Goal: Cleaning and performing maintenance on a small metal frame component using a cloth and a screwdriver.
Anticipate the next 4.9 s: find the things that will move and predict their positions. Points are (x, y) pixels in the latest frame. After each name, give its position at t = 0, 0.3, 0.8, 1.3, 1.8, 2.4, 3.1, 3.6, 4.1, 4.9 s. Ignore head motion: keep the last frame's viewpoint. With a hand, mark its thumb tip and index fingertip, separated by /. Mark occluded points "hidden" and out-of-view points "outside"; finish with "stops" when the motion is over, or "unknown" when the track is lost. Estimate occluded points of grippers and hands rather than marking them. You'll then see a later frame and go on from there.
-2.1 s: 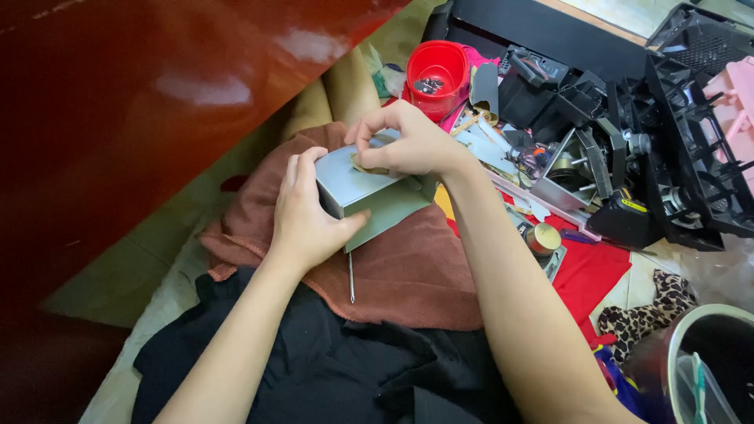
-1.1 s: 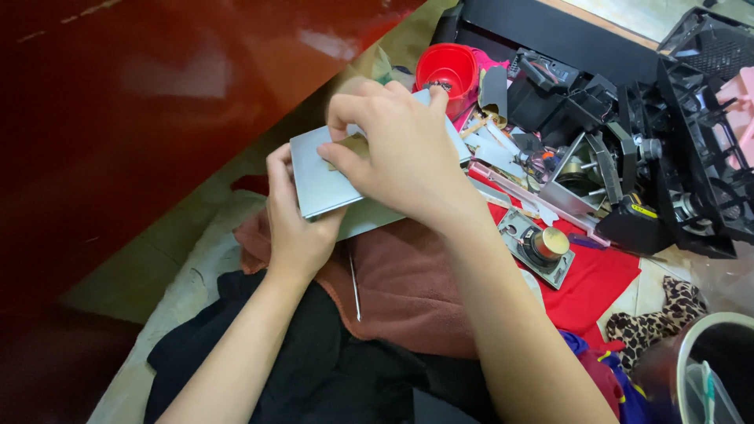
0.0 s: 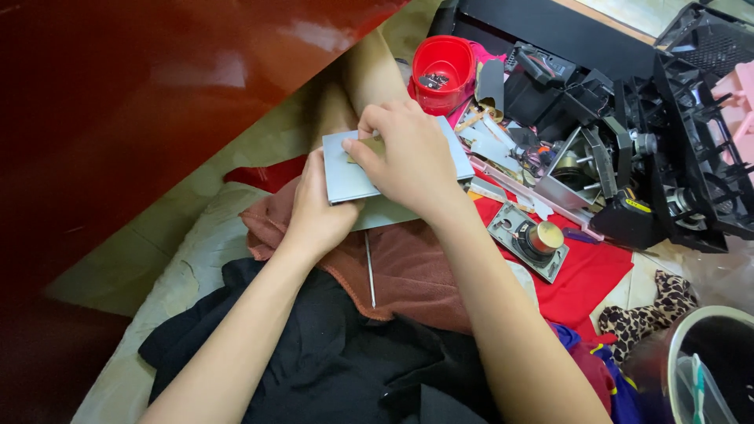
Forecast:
small piece of tan sandpaper: (368, 150) (373, 152) (383, 155) (365, 162) (374, 156) (363, 161) (364, 161) (382, 151) (372, 157) (376, 154)
right hand: (350, 147)/(369, 148) (351, 147)/(373, 149) (360, 150)/(384, 157) (352, 165)/(391, 165) (352, 155)/(390, 160) (350, 164)/(391, 165) (349, 163)/(393, 165) (360, 145)/(389, 161) (356, 156)/(393, 164) (355, 152)/(391, 160)

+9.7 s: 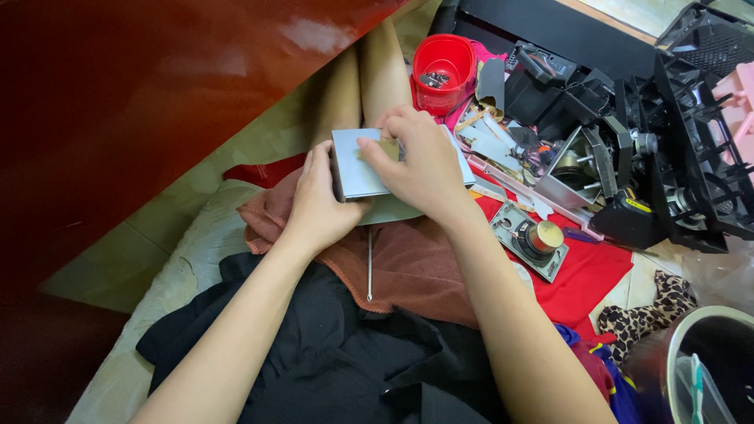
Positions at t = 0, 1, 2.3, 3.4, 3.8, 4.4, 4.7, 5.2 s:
silver rectangular casing: (377, 179) (392, 175) stops
small piece of tan sandpaper: (385, 150) (410, 130) (396, 143) (408, 141) (413, 145) (404, 146) (408, 153) (400, 149)
right hand: (362, 144)/(391, 158) (413, 124)/(411, 127) (379, 150)/(402, 135) (404, 136)/(407, 127) (408, 137)/(409, 127) (399, 143)/(404, 128) (399, 146)/(404, 126) (392, 143)/(407, 130)

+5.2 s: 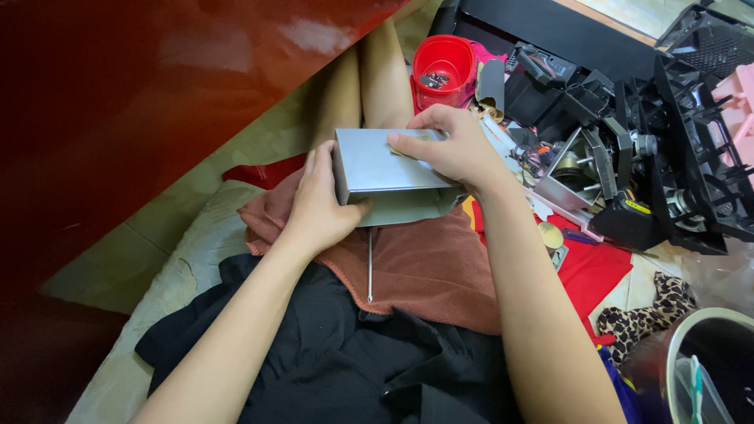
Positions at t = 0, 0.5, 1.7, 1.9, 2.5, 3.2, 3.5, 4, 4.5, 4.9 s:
small piece of tan sandpaper: (399, 150) (402, 149) (408, 152) (409, 156) (410, 151) (417, 145) (407, 140) (408, 146) (412, 137) (412, 138)
right hand: (391, 143)/(406, 131) (392, 146)/(405, 130) (402, 145)/(407, 128) (402, 147)/(406, 128) (403, 141)/(406, 133) (410, 138)/(407, 128) (402, 139)/(405, 129) (398, 142)/(407, 131) (394, 140)/(407, 132) (408, 135)/(408, 126)

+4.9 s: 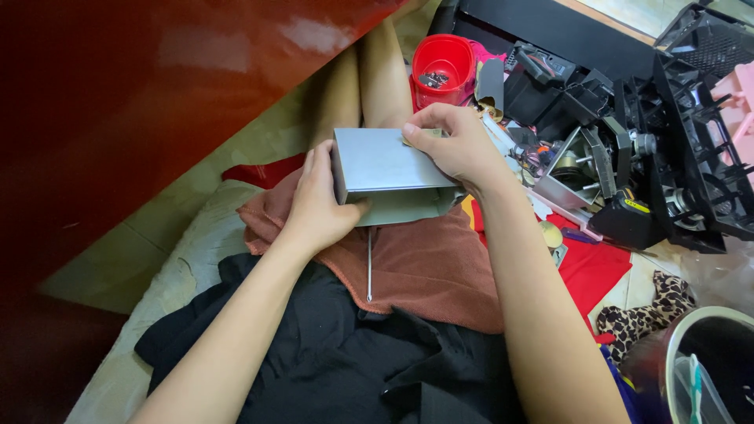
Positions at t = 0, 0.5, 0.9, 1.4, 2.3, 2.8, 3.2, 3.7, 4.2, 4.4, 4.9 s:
silver rectangular casing: (394, 175) (393, 176) (393, 176) (394, 177) (398, 176) (405, 197) (358, 161) (353, 158) (350, 153) stops
small piece of tan sandpaper: (411, 138) (410, 141) (411, 139) (405, 152) (426, 140) (431, 169) (403, 158) (401, 171) (408, 165) (410, 161) (418, 159)
left hand: (366, 201)/(342, 145) (366, 201)/(341, 144) (365, 201)/(341, 144) (368, 200)/(342, 144) (386, 212)/(346, 141) (413, 219)/(369, 168) (383, 184)/(310, 147) (359, 171)/(305, 148) (352, 159)/(274, 120) (351, 152)/(266, 111) (355, 155)/(284, 118)
right hand: (407, 135)/(407, 126) (400, 142)/(404, 128) (400, 140)/(405, 128) (397, 145)/(404, 127) (413, 131)/(418, 124) (410, 157)/(456, 132) (399, 143)/(402, 141) (389, 153)/(391, 143) (409, 142)/(394, 138) (411, 139)/(394, 135) (425, 135)/(405, 131)

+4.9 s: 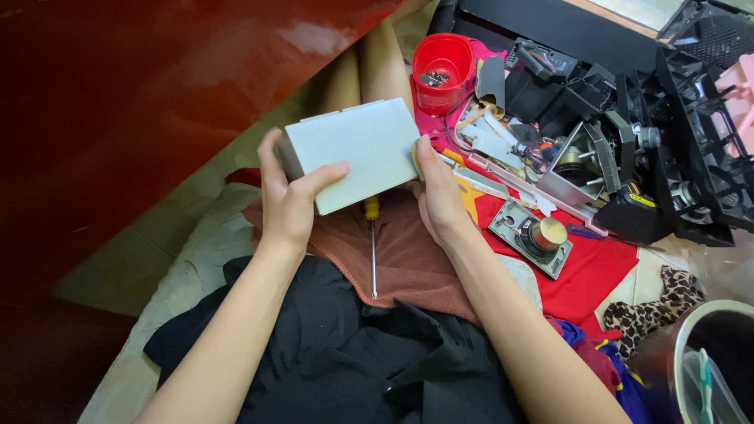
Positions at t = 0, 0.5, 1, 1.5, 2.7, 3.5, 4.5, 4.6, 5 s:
silver rectangular casing: (351, 154) (350, 159) (360, 187) (355, 185) (351, 179) stops
small piece of tan sandpaper: (417, 159) (415, 159) (401, 180) (415, 162) (410, 169) (408, 172) (409, 172) (406, 176) (411, 171)
left hand: (352, 158)/(283, 124) (345, 171)/(301, 133) (353, 208)/(312, 148) (366, 192)/(309, 142) (350, 171)/(307, 141) stops
right hand: (422, 135)/(404, 131) (419, 136)/(403, 139) (388, 163)/(395, 153) (416, 127)/(406, 139) (409, 149)/(400, 145) (403, 151)/(396, 147) (403, 150)/(396, 145) (399, 153)/(396, 144) (408, 150)/(399, 147)

